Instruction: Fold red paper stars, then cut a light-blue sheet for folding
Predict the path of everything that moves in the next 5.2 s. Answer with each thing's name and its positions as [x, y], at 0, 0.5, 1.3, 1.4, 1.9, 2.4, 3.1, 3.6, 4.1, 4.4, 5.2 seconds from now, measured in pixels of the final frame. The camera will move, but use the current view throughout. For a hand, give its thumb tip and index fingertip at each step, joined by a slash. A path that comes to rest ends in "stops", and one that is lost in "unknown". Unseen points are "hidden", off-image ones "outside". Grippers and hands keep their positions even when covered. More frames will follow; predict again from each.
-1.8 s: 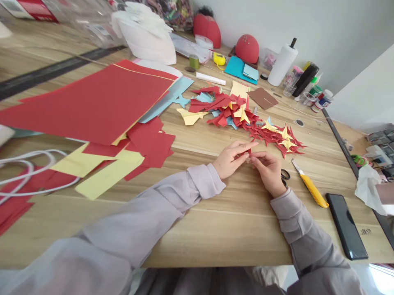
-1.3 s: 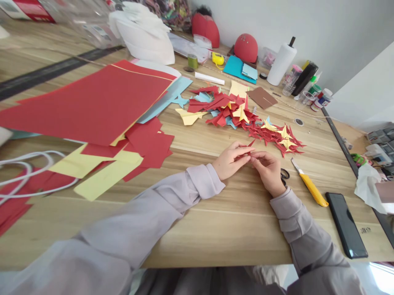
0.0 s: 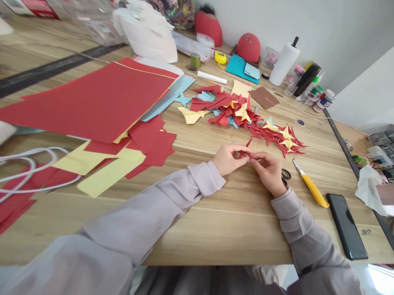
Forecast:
left hand: [250, 158]/[254, 155] [250, 158]/[252, 155] [248, 159]/[255, 147] [248, 158]/[255, 147] [247, 159]/[253, 145] [248, 159]/[253, 146] [248, 160]/[253, 146] [249, 160]/[255, 147] [249, 157]/[253, 145] [248, 158]/[254, 146] [250, 160]/[256, 150]

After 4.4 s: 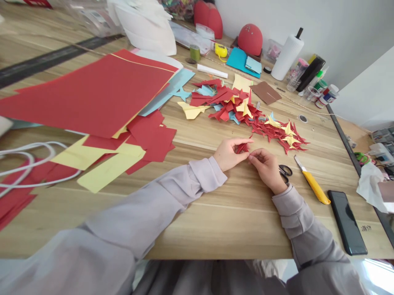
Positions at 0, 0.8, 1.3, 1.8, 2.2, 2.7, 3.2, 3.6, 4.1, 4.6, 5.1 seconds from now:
left hand: [250, 154]/[255, 142] [251, 157]/[257, 147] [250, 155]/[256, 145] [249, 156]/[255, 146] [251, 155]/[254, 143] [249, 154]/[255, 137] [251, 154]/[243, 126] [252, 154]/[241, 124] [253, 154]/[247, 129] [254, 154]/[249, 130] [253, 156]/[252, 136]
right hand: [248, 156]/[250, 158] [250, 157]/[252, 158] [250, 156]/[252, 157] [253, 157]/[253, 158] [256, 155]/[256, 151] [251, 159]/[250, 158] stops

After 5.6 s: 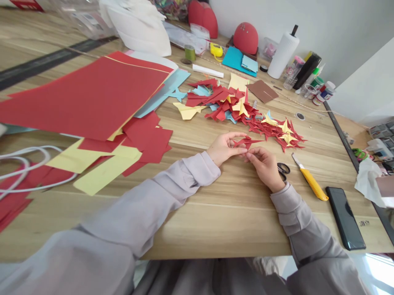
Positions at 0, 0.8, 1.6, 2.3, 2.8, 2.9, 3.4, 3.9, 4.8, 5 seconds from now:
left hand: [249, 152]/[248, 136] [250, 155]/[248, 137] [250, 152]/[245, 140] [249, 146]/[246, 138] [249, 152]/[246, 143] stops
right hand: [246, 154]/[247, 155] [248, 152]/[248, 156] [247, 153]/[247, 156] [247, 155]/[247, 158] [250, 152]/[250, 153] [252, 150]/[251, 151] [249, 152]/[249, 153] [249, 151]/[248, 155] [252, 150]/[249, 154] [254, 149]/[250, 152]

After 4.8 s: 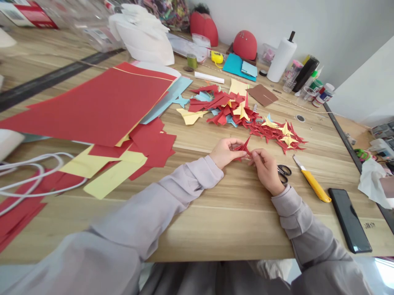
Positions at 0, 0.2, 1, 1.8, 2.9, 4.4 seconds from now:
red paper star: [244, 148] [244, 147] [243, 150] [247, 151] [254, 148] [254, 148]
left hand: [251, 155]/[247, 147] [251, 154]/[247, 147] [246, 140]/[248, 144] [249, 145]/[245, 146] [257, 159]/[252, 161] [253, 160]/[249, 157]
right hand: [253, 153]/[250, 156] [255, 152]/[251, 155] [253, 152]/[253, 154] [251, 156]/[251, 155] [260, 153]/[257, 152] [260, 153]/[258, 152]

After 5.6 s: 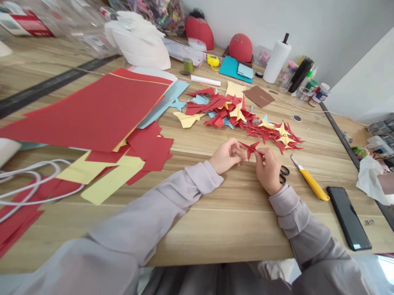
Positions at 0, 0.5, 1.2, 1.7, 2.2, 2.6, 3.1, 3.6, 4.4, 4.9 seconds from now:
red paper star: [251, 149] [250, 150] [248, 152] [248, 153] [247, 153] [248, 153] [249, 152] [247, 153] [286, 128] hidden
left hand: [246, 159]/[237, 150] [246, 148]/[242, 141] [250, 155]/[251, 154] [251, 157]/[251, 152] [248, 156]/[248, 152] [245, 152]/[246, 151] [241, 150]/[247, 149] [239, 149]/[245, 150] [239, 147]/[241, 149] [240, 148]/[242, 149]
right hand: [257, 154]/[254, 154] [257, 154]/[252, 154] [254, 155]/[249, 156] [255, 156]/[251, 156] [250, 157]/[253, 152] [254, 154]/[253, 155] [254, 155]/[252, 154] [253, 157]/[251, 157] [285, 133]/[284, 135] [266, 157]/[263, 156]

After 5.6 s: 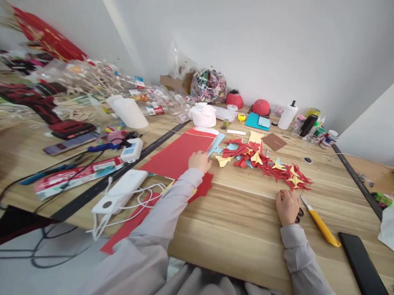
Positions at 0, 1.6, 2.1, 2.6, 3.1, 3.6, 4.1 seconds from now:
light-blue paper sheet: [215, 144] [210, 143] [231, 133] [255, 220] [246, 222] [250, 213] [245, 212]
left hand: [216, 161]/[214, 158] [195, 160]/[194, 159] [203, 158]/[202, 153] [227, 215]/[236, 211] [221, 204]/[231, 207] [236, 229]/[240, 227] [204, 214]/[212, 217]
right hand: [281, 192]/[281, 191] [201, 156]/[200, 158] [241, 156]/[240, 162] [296, 238]/[296, 249] [282, 239]/[276, 227] [276, 269]/[263, 245] [286, 253]/[271, 235]

